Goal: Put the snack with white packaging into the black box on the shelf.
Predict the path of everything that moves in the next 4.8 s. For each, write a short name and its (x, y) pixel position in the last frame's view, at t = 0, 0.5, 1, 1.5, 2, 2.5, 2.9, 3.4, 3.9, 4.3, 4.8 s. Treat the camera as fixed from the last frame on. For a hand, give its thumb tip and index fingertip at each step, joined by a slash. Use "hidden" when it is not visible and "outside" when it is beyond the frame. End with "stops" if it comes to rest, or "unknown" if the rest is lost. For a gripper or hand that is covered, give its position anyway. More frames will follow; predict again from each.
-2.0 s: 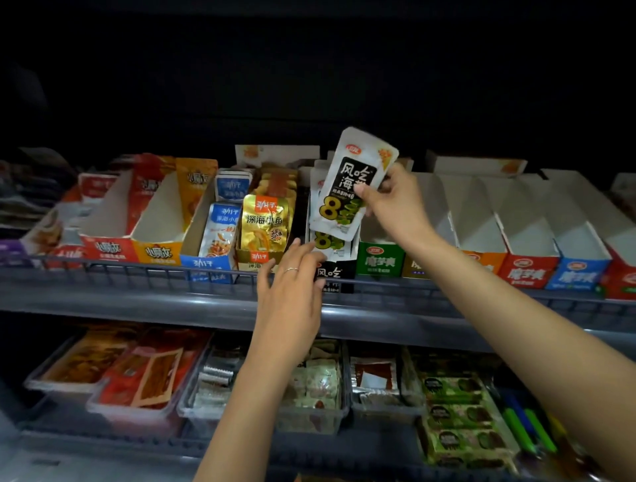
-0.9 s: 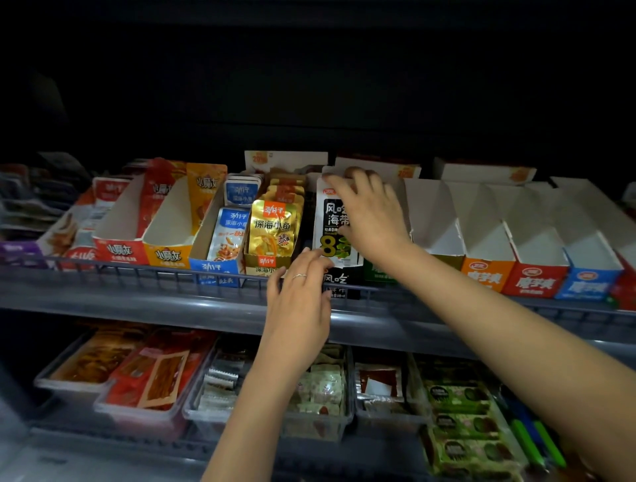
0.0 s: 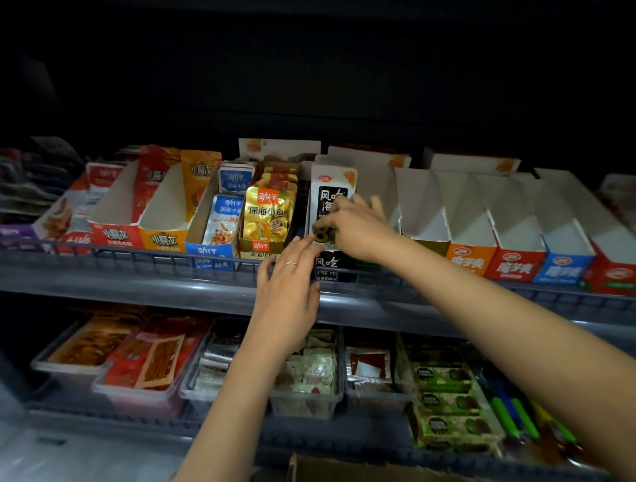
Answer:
white kelp snack packet: hidden outside outside outside outside (383, 454) (420, 334) (390, 205) (348, 181) (332, 206) (332, 206)
left hand: (314, 280)/(322, 242) (312, 314)/(316, 299) outside outside outside (394, 473)/(391, 444) (395, 333)/(410, 327) (339, 270)/(331, 234) (329, 252)/(331, 254) (334, 246)/(332, 257) (334, 248)/(332, 260)
right hand: (333, 228)/(308, 217) (360, 266)/(339, 268) outside outside outside outside (436, 352)/(447, 307) (401, 201)/(400, 180) (359, 174)/(356, 163) (338, 207)/(358, 152) (328, 206)/(336, 154)

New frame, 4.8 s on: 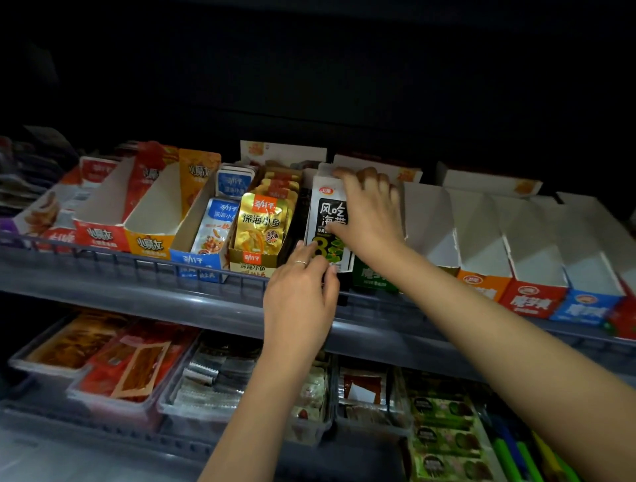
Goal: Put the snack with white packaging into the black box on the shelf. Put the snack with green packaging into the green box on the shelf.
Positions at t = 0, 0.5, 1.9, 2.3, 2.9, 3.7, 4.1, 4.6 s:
left hand: (330, 268)/(327, 280) (328, 270)/(326, 277) outside outside outside outside outside outside
right hand: (328, 220)/(340, 164) (371, 268)/(362, 258) outside outside outside outside outside outside

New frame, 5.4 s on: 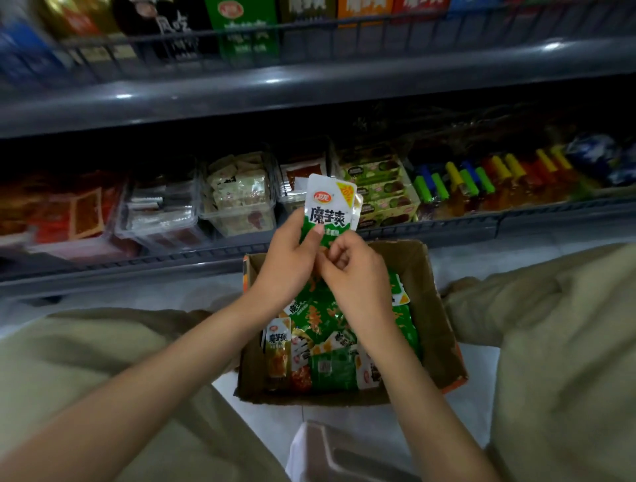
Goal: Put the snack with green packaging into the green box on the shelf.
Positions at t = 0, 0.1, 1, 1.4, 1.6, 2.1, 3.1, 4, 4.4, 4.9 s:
green konjac snack packet: (330, 221) (335, 207) (257, 40) outside outside outside outside outside outside outside
green konjac snack packet: (335, 223) (340, 210) (265, 49) outside outside outside outside outside hidden hidden
left hand: (320, 223)/(329, 209) (324, 216)/(330, 190) (239, 57)/(239, 44) (232, 11)/outside (221, 1)/outside outside/(216, 7) outside/(220, 10) (219, 11)/(218, 4) (216, 41)/(231, 35) (261, 299)/(252, 307)
right hand: (312, 250)/(329, 262) (319, 244)/(336, 249) (236, 54)/(238, 45) outside outside outside outside outside (294, 6)/(283, 14) (371, 314)/(367, 321)

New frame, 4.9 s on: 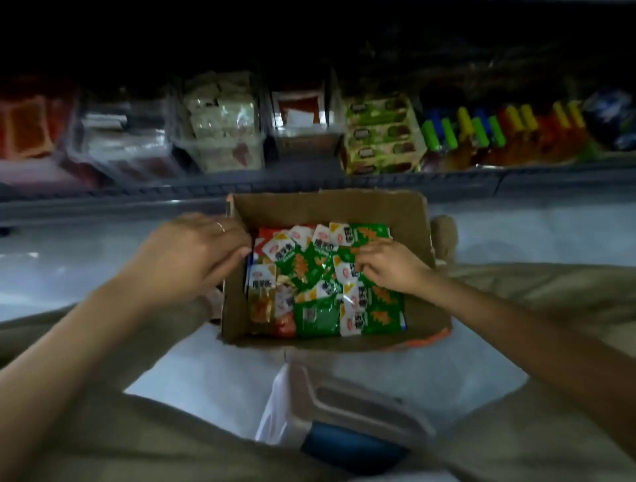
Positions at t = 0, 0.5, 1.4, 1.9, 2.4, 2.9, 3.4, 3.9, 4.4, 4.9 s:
green konjac snack packet: (320, 292) (320, 292) (314, 295) (268, 292) (254, 295) (254, 288) (289, 212) outside outside outside
green konjac snack packet: (326, 318) (326, 318) (326, 318) (323, 318) (319, 319) (301, 258) (293, 208) outside outside outside
left hand: (254, 242)/(242, 251) (234, 275)/(229, 277) (252, 288)/(257, 286) (264, 286)/(258, 270) (252, 306)/(254, 261) (254, 294)/(258, 257) (294, 190)/(281, 152) (313, 9)/outside outside outside
right hand: (365, 265)/(360, 272) (323, 317)/(315, 301) (327, 313)/(314, 302) (291, 296)/(289, 300) (331, 321)/(315, 299) (312, 264)/(311, 263) (319, 234)/(307, 234) outside outside outside

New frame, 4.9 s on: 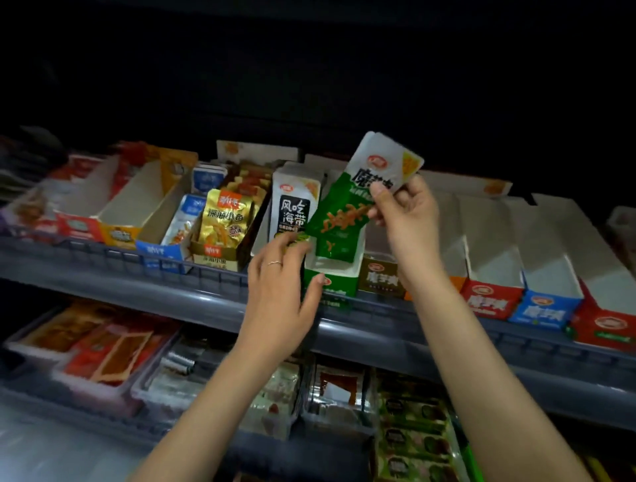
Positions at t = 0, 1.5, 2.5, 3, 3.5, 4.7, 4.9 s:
green konjac snack packet: (360, 194) (340, 220) (342, 213) (336, 234) hidden hidden hidden
green konjac snack packet: (363, 196) (340, 222) (342, 215) (336, 236) hidden hidden hidden
left hand: (320, 269)/(311, 245) (314, 267)/(317, 277) (310, 274)/(313, 269) (325, 377)/(322, 373) outside outside outside
right hand: (374, 184)/(382, 174) (360, 202)/(348, 197) (330, 234)/(330, 202) (351, 301)/(343, 299) outside outside outside

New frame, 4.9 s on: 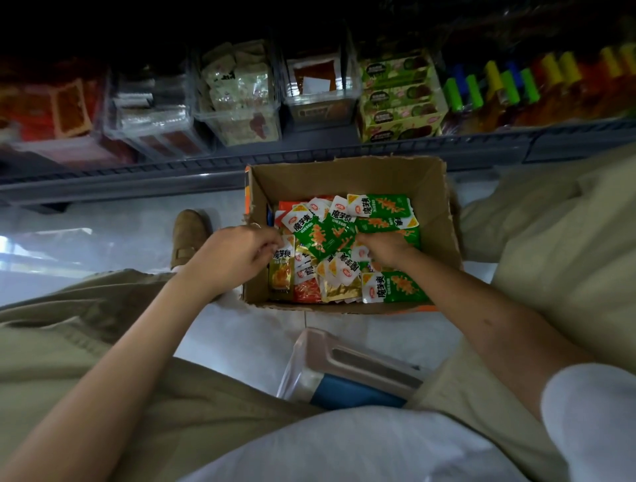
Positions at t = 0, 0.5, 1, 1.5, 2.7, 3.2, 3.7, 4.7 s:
green konjac snack packet: (389, 240) (295, 240) (286, 238) (283, 238) (267, 220) (271, 219) (281, 185) outside
green konjac snack packet: (394, 287) (394, 287) (391, 290) (362, 273) (268, 218) (271, 216) (279, 183) outside
left hand: (274, 242)/(284, 237) (304, 247)/(307, 204) (289, 246)/(297, 209) (287, 247)/(296, 210) (274, 212)/(256, 178) (287, 206)/(270, 175) (289, 202)/(284, 183) outside
right hand: (374, 253)/(354, 234) (295, 215)/(282, 207) (373, 280)/(363, 280) (346, 247)/(347, 251) (265, 173)/(262, 167) (265, 162)/(263, 171) (290, 124)/(283, 131) outside

